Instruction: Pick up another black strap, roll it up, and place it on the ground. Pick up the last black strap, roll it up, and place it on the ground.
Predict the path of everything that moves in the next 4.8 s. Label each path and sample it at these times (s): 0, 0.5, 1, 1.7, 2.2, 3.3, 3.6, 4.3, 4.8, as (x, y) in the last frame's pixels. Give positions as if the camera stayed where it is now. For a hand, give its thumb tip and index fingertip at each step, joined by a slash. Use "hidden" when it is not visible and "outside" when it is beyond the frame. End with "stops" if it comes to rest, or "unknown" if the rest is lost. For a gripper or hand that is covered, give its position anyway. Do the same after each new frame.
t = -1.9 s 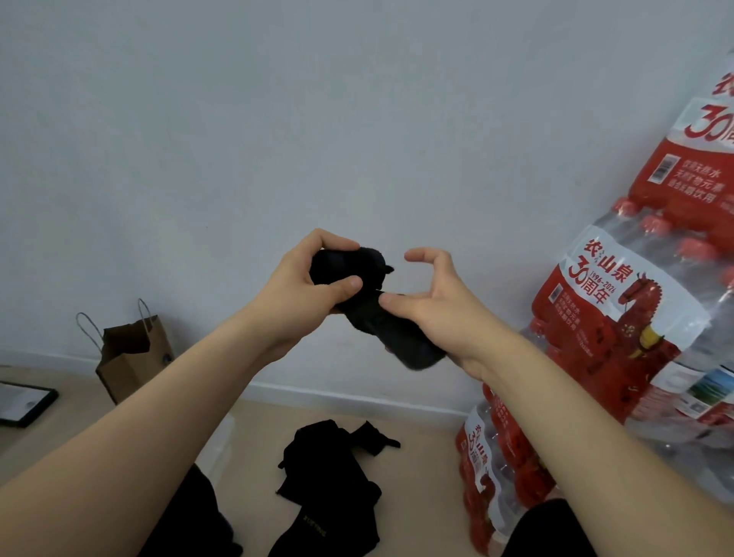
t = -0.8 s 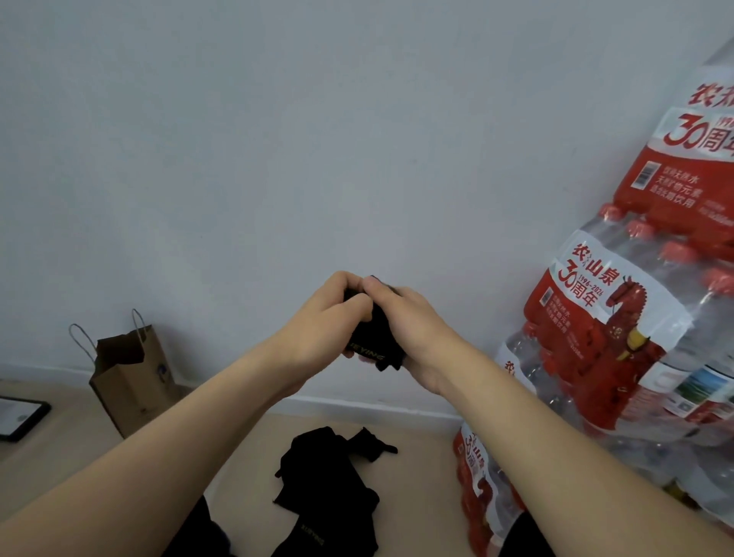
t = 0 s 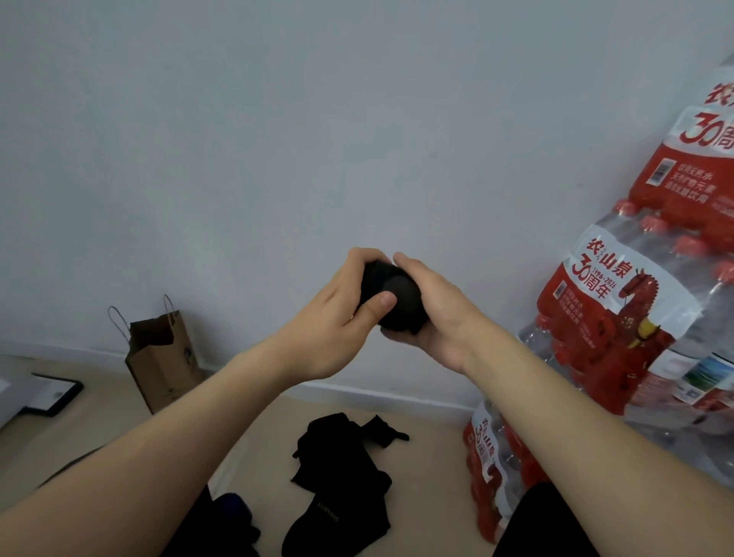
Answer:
rolled black strap: (392, 296) (289, 425) outside outside stops
long black strap with yellow lettering: (330, 519) (330, 519) (330, 519) (330, 519) (331, 528) (322, 500) (305, 522) (284, 533) (281, 505)
black wrist brace with white logo: (339, 462) (339, 462) (339, 462) (339, 462) (339, 462) hidden hidden (387, 479) (363, 424)
left hand: (386, 294)/(386, 272) (282, 479)/(291, 407) (169, 548)/(163, 547) (233, 518)/(229, 519) (266, 516)/(261, 512) (351, 460)/(349, 459) (339, 495)/(335, 475) (337, 470)/(319, 497) (345, 429)/(350, 426)
right hand: (392, 256)/(371, 281) (261, 459)/(302, 414) outside (312, 553)/outside (329, 522)/(328, 519) (378, 445)/(339, 478) (357, 467)/(346, 460) (420, 470)/(432, 464) (387, 398)/(367, 436)

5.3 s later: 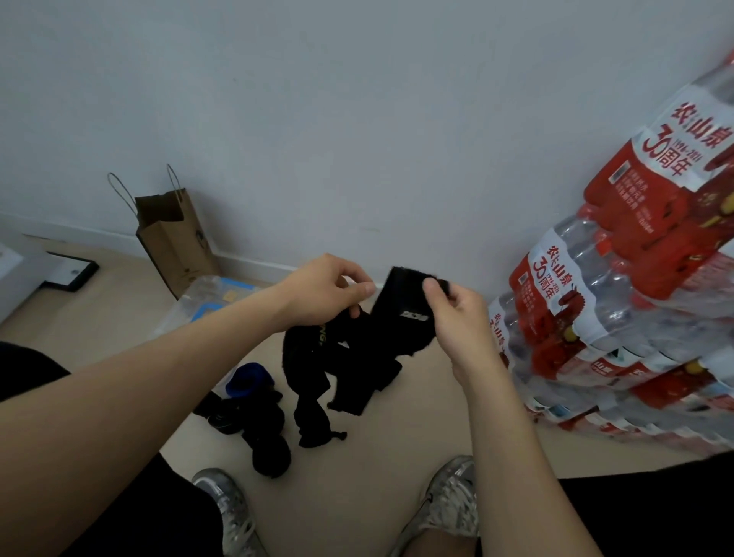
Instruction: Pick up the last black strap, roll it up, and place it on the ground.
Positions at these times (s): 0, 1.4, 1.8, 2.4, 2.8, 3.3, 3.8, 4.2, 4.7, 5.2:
long black strap with yellow lettering: (307, 356) (291, 343) (336, 341) (350, 304) (353, 281) (363, 254) (352, 209) (346, 184) (330, 165) (360, 174)
black wrist brace with white logo: (401, 312) (442, 394) stops
black wrist brace: (361, 377) (362, 334) (367, 408) (404, 425) (429, 355) stops
left hand: (369, 287)/(367, 299) (328, 325)/(313, 320) (379, 312)/(377, 306) (378, 256)/(377, 257) (378, 225)/(380, 232) (425, 191)/(406, 200) (385, 193)/(373, 187) (367, 157)/(365, 157) (357, 128)/(361, 127) (374, 144)/(373, 154)
right hand: (427, 282)/(417, 292) (362, 314)/(368, 330) (407, 229)/(396, 244) (401, 407)/(392, 391) (412, 273)/(387, 285) (441, 151)/(428, 155) (408, 188)/(405, 190) (413, 179)/(411, 185) (418, 168)/(415, 170) (386, 152)/(373, 159)

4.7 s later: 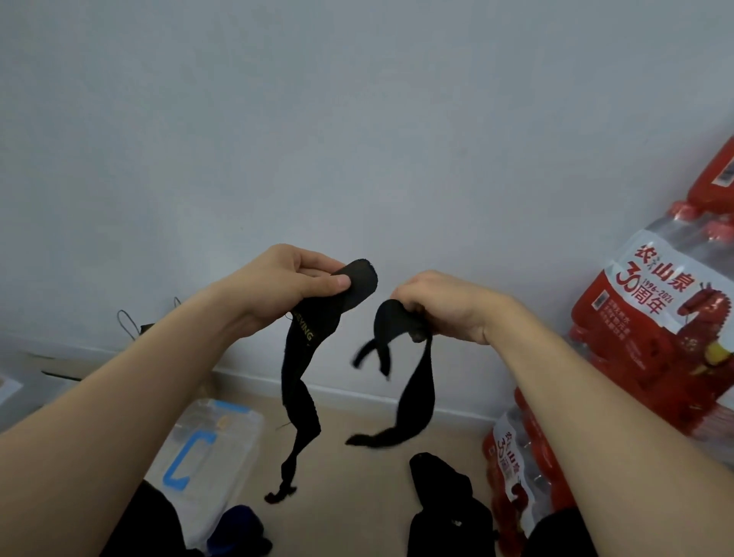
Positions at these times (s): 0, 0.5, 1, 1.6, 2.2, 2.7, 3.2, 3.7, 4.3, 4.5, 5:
long black strap with yellow lettering: (319, 319) (348, 327) (352, 333) (368, 318) (379, 357) (411, 337) (417, 334) (394, 346) (379, 329) (378, 316) (368, 312)
left hand: (343, 286)/(348, 283) (359, 302)/(359, 307) (374, 305)/(364, 295) (376, 302)/(387, 311) (377, 298)/(380, 288) (355, 319)/(373, 327) (380, 375)/(371, 392) (396, 296)/(396, 288) (369, 272)/(372, 254) (358, 254)/(354, 262) (358, 247)/(365, 246)
right hand: (403, 314)/(401, 317) (372, 301)/(361, 307) (373, 321)/(373, 317) (382, 281)/(385, 298) (396, 290)/(405, 319) (409, 293)/(405, 316) (431, 273)/(425, 261) (401, 272)/(398, 288) (396, 260)/(390, 264) (390, 249)/(388, 253) (385, 260)/(379, 240)

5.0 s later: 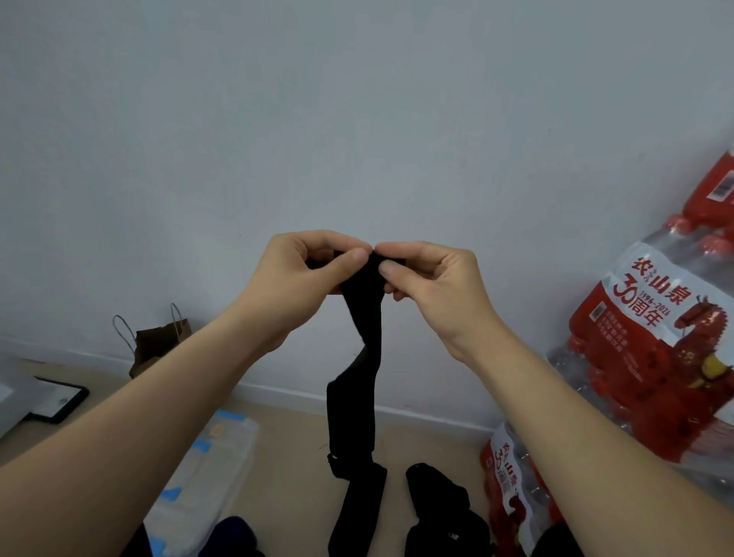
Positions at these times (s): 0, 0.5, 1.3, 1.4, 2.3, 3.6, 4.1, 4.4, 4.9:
long black strap with yellow lettering: (367, 322) (369, 339) (365, 344) (362, 345) (371, 346) (375, 341) (375, 338) (371, 343) (374, 338)
left hand: (358, 256)/(364, 255) (365, 274)/(349, 278) (365, 286)/(363, 275) (360, 291)/(365, 271) (366, 290)/(369, 273) (361, 275)/(381, 266) (369, 266)/(379, 267) (364, 282)/(372, 276) (373, 284)/(384, 281)
right hand: (385, 269)/(379, 249) (381, 277)/(382, 272) (381, 293)/(379, 280) (384, 277)/(374, 277) (390, 277)/(383, 284) (392, 266)/(378, 270) (395, 269)/(381, 263) (392, 275)/(382, 262) (392, 280)/(385, 280)

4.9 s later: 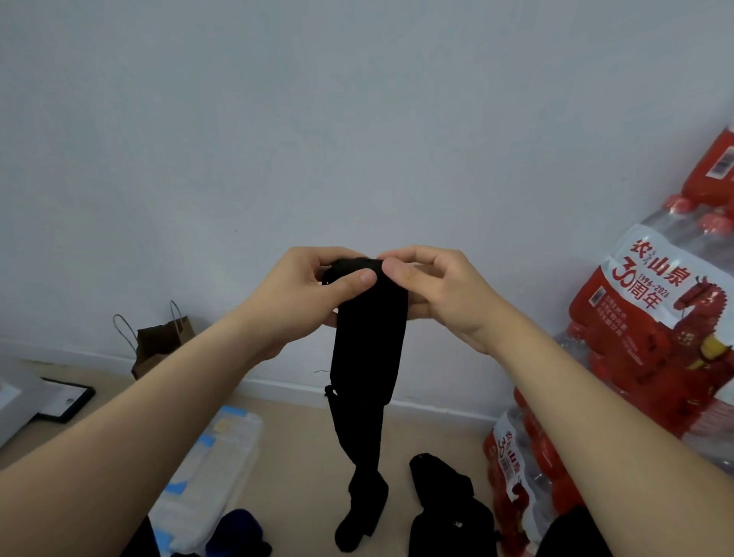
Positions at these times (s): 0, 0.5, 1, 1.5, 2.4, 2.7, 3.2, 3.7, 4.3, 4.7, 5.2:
long black strap with yellow lettering: (368, 327) (363, 326) (360, 319) (364, 310) (364, 317) (365, 305) (369, 304) (374, 311) (358, 299) (359, 308) (343, 301)
left hand: (366, 274)/(376, 271) (360, 281)/(370, 264) (364, 280)/(374, 263) (359, 258)/(353, 278) (337, 293)/(356, 262) (330, 278)/(360, 261) (357, 260)/(368, 259) (366, 266)/(375, 275) (356, 255)/(371, 257) (359, 283)/(369, 255) (336, 252)/(342, 237)
right hand: (385, 269)/(378, 269) (386, 263)/(377, 265) (384, 250)/(376, 281) (377, 290)/(382, 258) (378, 269)/(376, 266) (391, 263)/(387, 245) (389, 265)/(383, 244) (379, 280)/(373, 247) (365, 261)/(380, 244) (375, 246)/(373, 261) (359, 317)/(350, 315)

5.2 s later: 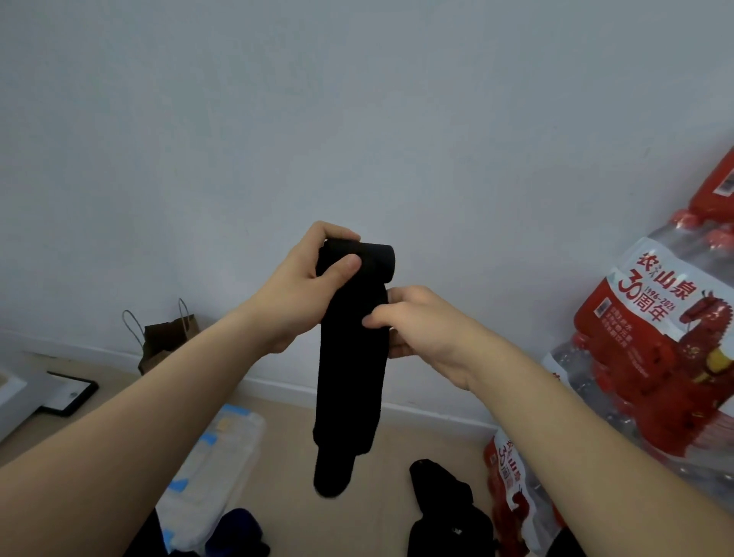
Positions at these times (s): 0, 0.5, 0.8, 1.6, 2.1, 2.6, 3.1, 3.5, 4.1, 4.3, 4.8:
long black strap with yellow lettering: (354, 304) (382, 303) (383, 286) (394, 274) (404, 296) (387, 278) (389, 278) (385, 276) (381, 281) (382, 279) (373, 285)
left hand: (349, 255)/(355, 241) (331, 282)/(352, 291) (370, 285)/(381, 291) (410, 327)/(380, 259) (406, 322)/(401, 250) (386, 283)/(377, 295) (389, 306)/(378, 256) (383, 290)/(374, 279) (372, 306)/(375, 261) (382, 312)/(365, 231) (395, 311)/(379, 279)
right hand: (369, 320)/(361, 318) (410, 267)/(378, 272) (399, 287)/(396, 268) (408, 249)/(399, 252) (390, 270)/(377, 277) (405, 262)/(399, 255) (401, 248)/(398, 247) (400, 239)/(400, 270) (395, 262)/(372, 258) (398, 270)/(385, 262) (387, 283)/(373, 261)

